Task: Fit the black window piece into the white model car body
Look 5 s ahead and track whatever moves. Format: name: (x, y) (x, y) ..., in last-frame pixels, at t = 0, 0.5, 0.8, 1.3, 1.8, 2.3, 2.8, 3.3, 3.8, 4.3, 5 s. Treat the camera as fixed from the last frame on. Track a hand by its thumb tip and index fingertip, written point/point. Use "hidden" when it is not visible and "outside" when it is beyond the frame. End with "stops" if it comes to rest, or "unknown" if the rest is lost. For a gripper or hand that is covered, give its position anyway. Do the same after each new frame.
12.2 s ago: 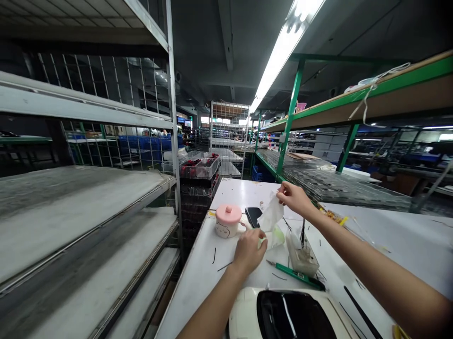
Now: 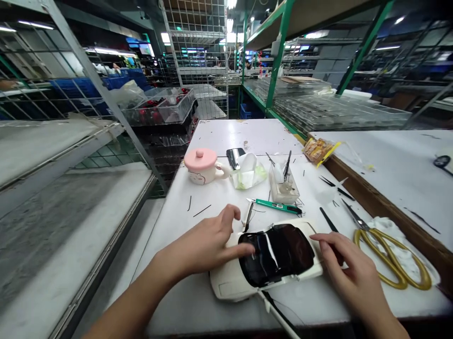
white model car: (269, 259) (273, 254) (273, 253) (282, 249) (283, 254) (285, 263) (289, 267) (288, 259) (287, 255) stops
long black tweezers: (329, 221) (331, 226) (336, 229) (417, 322) (380, 321) (387, 337) (435, 304) (427, 311) (423, 334) (409, 332) (379, 332)
thin black window trim strip: hidden hidden hidden hidden hidden hidden hidden hidden (328, 286) (322, 293) (309, 292)
left hand: (253, 248)/(239, 225) (216, 300)/(250, 234) (217, 289)/(251, 230) (256, 273)/(261, 210) (280, 282)/(257, 204) (289, 300)/(262, 219) (284, 296)/(273, 225) (281, 291)/(260, 215) (277, 288)/(257, 213) (274, 286)/(258, 213) (274, 285)/(258, 213)
right hand: (320, 247)/(311, 244) (339, 239)/(341, 238) (344, 246)/(349, 249) (371, 307)/(374, 300) (363, 324)/(350, 304) outside/(340, 297) (377, 287)/(371, 281) (379, 299)/(380, 299) (386, 335)/(383, 299) (365, 311)/(363, 296) (353, 312)/(337, 295)

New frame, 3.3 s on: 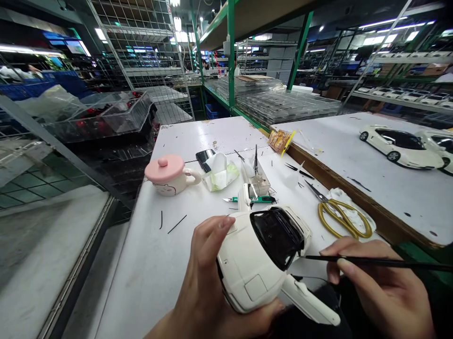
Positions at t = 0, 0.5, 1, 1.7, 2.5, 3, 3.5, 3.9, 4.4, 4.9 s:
white model car: (263, 255) (261, 251) (261, 250) (261, 251) (262, 247) (269, 246) (267, 247) (261, 247) (262, 247) (266, 249)
long black tweezers: (372, 262) (371, 284) (364, 283) (346, 293) (333, 285) (326, 293) (321, 297) (315, 289) (335, 286) (363, 278)
thin black window trim strip: hidden (302, 267) (295, 279) (290, 277) (257, 284) (261, 282) (262, 278) (270, 274) (281, 270) (283, 272)
left hand: (265, 288)/(227, 221) (261, 286)/(223, 219) (258, 286)/(225, 220) (258, 284)/(225, 219) (225, 293)/(240, 226) (237, 297)/(248, 236) (221, 301)/(237, 231) (226, 294)/(235, 224) (235, 279)/(234, 214) (248, 284)/(238, 220)
right hand: (341, 263)/(342, 263) (349, 295)/(343, 263) (334, 277)/(330, 265) (326, 282)/(312, 271) (311, 281)/(307, 281) (316, 296)/(304, 282) (321, 294)/(306, 287) (321, 294)/(307, 285) (333, 274)/(313, 265) (341, 277)/(334, 268)

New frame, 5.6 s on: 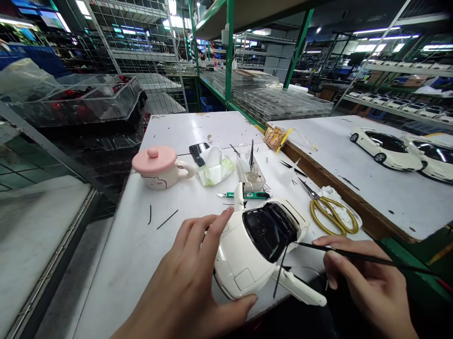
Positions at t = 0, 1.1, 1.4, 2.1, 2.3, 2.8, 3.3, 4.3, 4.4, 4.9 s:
white model car: (259, 244) (270, 234) stops
long black tweezers: (361, 256) (417, 248) (421, 250) (383, 300) (397, 299) (446, 301) outside (332, 209) (324, 209) (311, 213)
thin black window trim strip: (280, 271) hidden hidden hidden hidden (297, 270) (309, 264) (286, 269) (289, 266) (289, 259)
left hand: (236, 282)/(233, 213) (277, 251)/(287, 263) (280, 243)/(289, 260) (274, 257)/(277, 252) (276, 260)/(279, 253) (275, 257)/(287, 253) (291, 264)/(295, 269) (260, 282)/(272, 287) (262, 281)/(275, 286) (275, 262)/(269, 261)
right hand: (333, 256)/(330, 252) (316, 252)/(311, 243) (316, 254)/(313, 246) (312, 284)/(303, 275) (315, 281)/(306, 271) (324, 287)/(326, 276) (346, 280)/(354, 271) (298, 216)/(292, 216) (298, 213)/(295, 212) (279, 199)/(280, 197)

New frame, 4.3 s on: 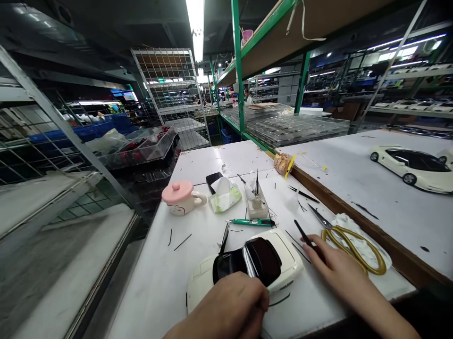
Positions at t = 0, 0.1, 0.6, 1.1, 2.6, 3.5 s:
long black tweezers: (307, 239) (308, 239) (295, 242) stops
thin black window trim strip: (280, 300) (280, 297) (276, 288) (250, 289) (271, 287) (273, 293)
left hand: (253, 310)/(262, 317) (253, 309)/(264, 315) (263, 289)/(257, 287) (258, 270)/(244, 267) (274, 290)/(259, 288) (276, 301)/(265, 297)
right hand: (305, 246)/(303, 246) (308, 242)/(308, 242) (287, 226)/(289, 224) (278, 225)/(283, 222) (276, 283)/(283, 297) (274, 287)/(282, 301)

